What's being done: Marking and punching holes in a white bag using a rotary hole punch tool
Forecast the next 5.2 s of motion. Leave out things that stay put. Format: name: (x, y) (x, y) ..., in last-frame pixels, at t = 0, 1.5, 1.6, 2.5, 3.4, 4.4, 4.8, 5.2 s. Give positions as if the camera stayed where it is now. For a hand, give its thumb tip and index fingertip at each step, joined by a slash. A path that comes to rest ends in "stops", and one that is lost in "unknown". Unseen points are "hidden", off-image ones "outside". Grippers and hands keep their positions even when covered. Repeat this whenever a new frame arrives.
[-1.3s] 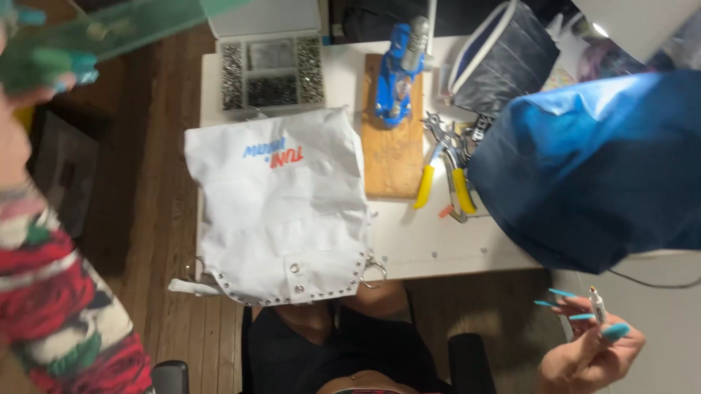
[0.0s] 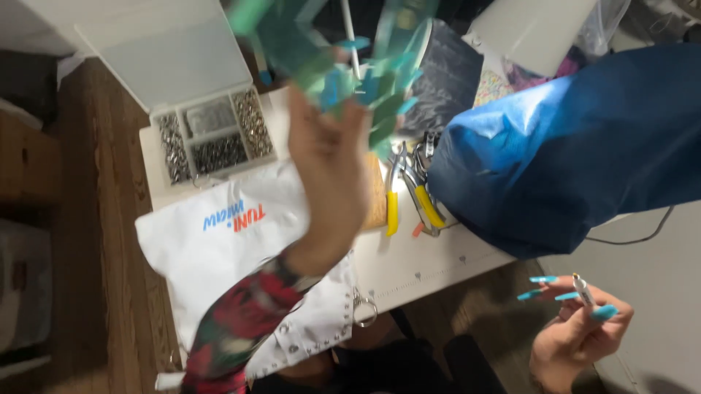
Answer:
green translucent rulers: (356, 68) (439, 123) stops
white marker pen: (585, 294) (597, 349) (587, 344) (350, 362) (404, 305) (323, 373) (326, 372) (328, 386)
orange marker cap: (417, 230) hidden hidden (292, 361) hidden (281, 382) (288, 393) outside
left hand: (360, 99)/(324, 53) (442, 239)/(429, 233) (435, 241)/(430, 240) (267, 351)/(302, 363) outside (288, 379)/(260, 392) outside outside
right hand: (607, 308)/(588, 297) (622, 366)/(598, 355) (612, 364)/(587, 347) (352, 363)/(358, 360) (405, 317)/(420, 307) (315, 377)/(321, 367) (320, 377)/(320, 366) (323, 388)/(322, 377)

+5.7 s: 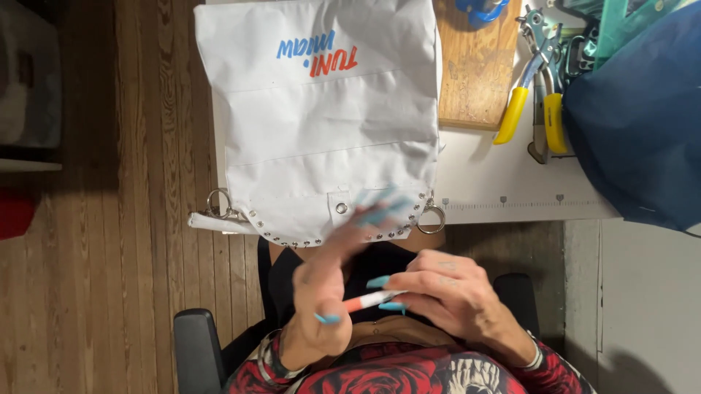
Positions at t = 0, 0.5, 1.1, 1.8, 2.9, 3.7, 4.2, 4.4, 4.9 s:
white marker pen: (386, 295) (554, 183) (533, 212) (534, 261) (517, 72) stops
orange marker cap: (353, 304) (533, 156) (515, 37) stops
yellow-handled rotary hole punch: (537, 77) (537, 77) (551, 82) outside (448, 314) (472, 263) (452, 250) (451, 248) (452, 257)
white studded bag with logo: (325, 120) (325, 120) (325, 120) (325, 120) (325, 120) (320, 124) (319, 125) (318, 126) (324, 137)
left hand: (328, 309)/(375, 228) (247, 266)/(269, 263) (320, 316)/(334, 302) (548, 276)/(539, 244) (446, 346)/(462, 308) (390, 236)/(406, 263) (380, 222)/(390, 235) (382, 225)/(385, 259) (375, 233)/(389, 250)
right hand: (395, 299)/(387, 283) (551, 183)/(571, 172) (544, 101)/(549, 138) outside (470, 354)/(443, 359) (467, 305)/(449, 279) (459, 290)/(439, 268) (457, 286)/(439, 266) (448, 284)/(431, 261)

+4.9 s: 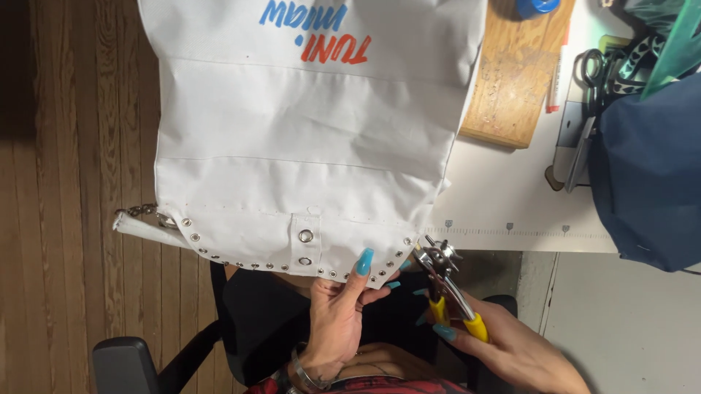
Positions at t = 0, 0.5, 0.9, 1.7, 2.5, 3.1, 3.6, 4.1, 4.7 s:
yellow-handled rotary hole punch: (447, 288) (432, 280) (426, 309) (440, 320) (432, 312) (426, 296) (422, 297) (418, 298) (415, 296)
white studded bag with logo: (309, 129) (301, 133) (297, 146) (287, 142) (293, 139) (292, 138) (289, 143) stops
left hand: (366, 265)/(382, 288) (367, 275)/(377, 284) (343, 304)/(349, 288) (365, 269)/(362, 252) (387, 262)/(352, 217) (379, 264)/(354, 226) (349, 282)/(336, 295) (361, 278)/(357, 257) (357, 274)/(363, 255)
right hand: (448, 332)/(426, 294) (428, 323)/(416, 283) (422, 339)/(419, 306) (434, 354)/(428, 314) (427, 353)/(412, 302) (413, 339)/(397, 296) (402, 329)/(400, 284) (397, 333)/(396, 290) (393, 330)/(391, 290)

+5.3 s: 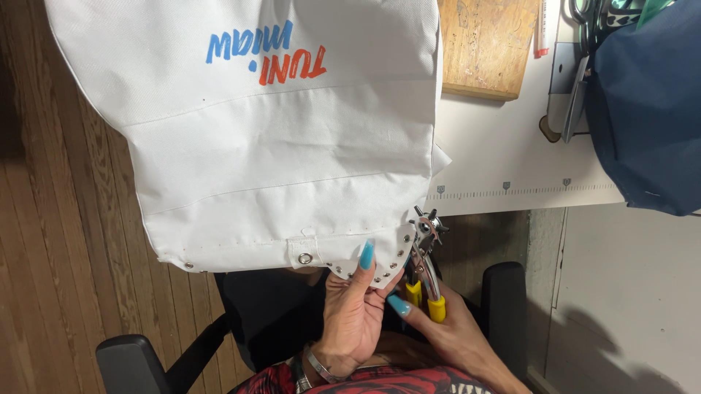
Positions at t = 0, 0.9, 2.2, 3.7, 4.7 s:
yellow-handled rotary hole punch: (424, 268) (422, 263) (422, 270) (406, 260) (406, 262)
white studded bag with logo: (279, 127) (275, 132) (277, 139) (253, 152) (254, 153)
left hand: (367, 257)/(366, 236) (439, 294)/(428, 280) (358, 262)/(358, 248) (341, 263)/(313, 240) (345, 261)/(329, 279)
right hand: (398, 302)/(397, 289) (407, 306)/(423, 312) (417, 328)/(398, 298) (416, 308)/(390, 274) (411, 306)/(391, 280)

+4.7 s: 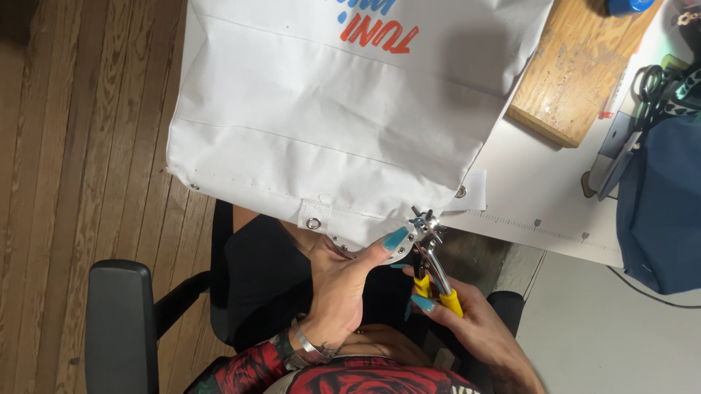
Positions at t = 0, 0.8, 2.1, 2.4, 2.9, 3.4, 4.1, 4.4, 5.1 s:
yellow-handled rotary hole punch: (432, 263) (432, 263) (431, 262) (430, 264) (431, 272) (437, 277) (433, 273) (432, 267) (427, 263)
left hand: (396, 240)/(375, 253) (393, 245)/(382, 231) (395, 243)/(386, 225) (400, 246)/(388, 221) (381, 237)/(333, 270) (390, 250)/(380, 230) (391, 254)/(377, 231) (381, 252)/(376, 239) (377, 247)/(376, 225)
right hand: (428, 306)/(408, 277) (428, 304)/(408, 282) (413, 300)/(414, 300) (411, 299)/(408, 295) (412, 308)/(406, 303) (432, 313)/(407, 295) (429, 310)/(415, 277) (431, 303)/(440, 314) (425, 302)/(412, 291)

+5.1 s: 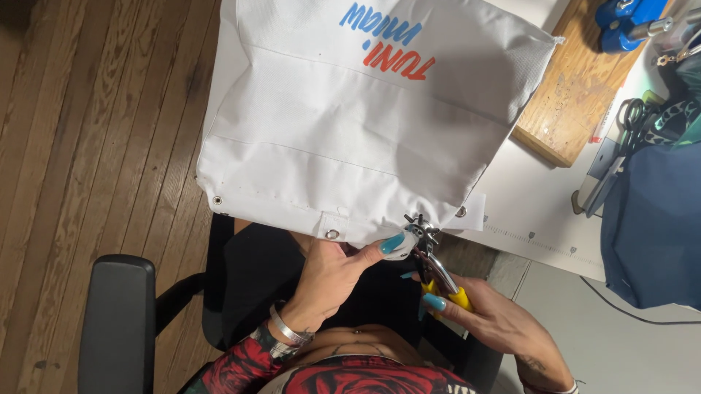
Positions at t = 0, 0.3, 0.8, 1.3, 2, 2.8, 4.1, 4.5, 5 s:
yellow-handled rotary hole punch: (433, 265) (433, 264) (483, 269) (445, 247) (441, 246) (440, 244) (439, 244) (441, 244) (433, 242)
white studded bag with logo: (367, 123) (363, 119) (454, 91) (425, 78) (405, 83) (404, 80) (404, 78) (406, 76) (410, 74)
left hand: (393, 244)/(391, 225) (388, 249)/(389, 246) (476, 229)/(488, 196) (447, 197)/(423, 145) (425, 190)/(407, 176) (418, 198)/(407, 178) (418, 198)/(414, 178) stops
right hand: (432, 301)/(417, 292) (435, 301)/(421, 276) (459, 293)/(446, 277) (427, 277)/(411, 265) (431, 273)/(413, 243) (432, 273)/(411, 257) (433, 277)/(411, 270) (433, 274)/(413, 276) (412, 282)/(405, 278)

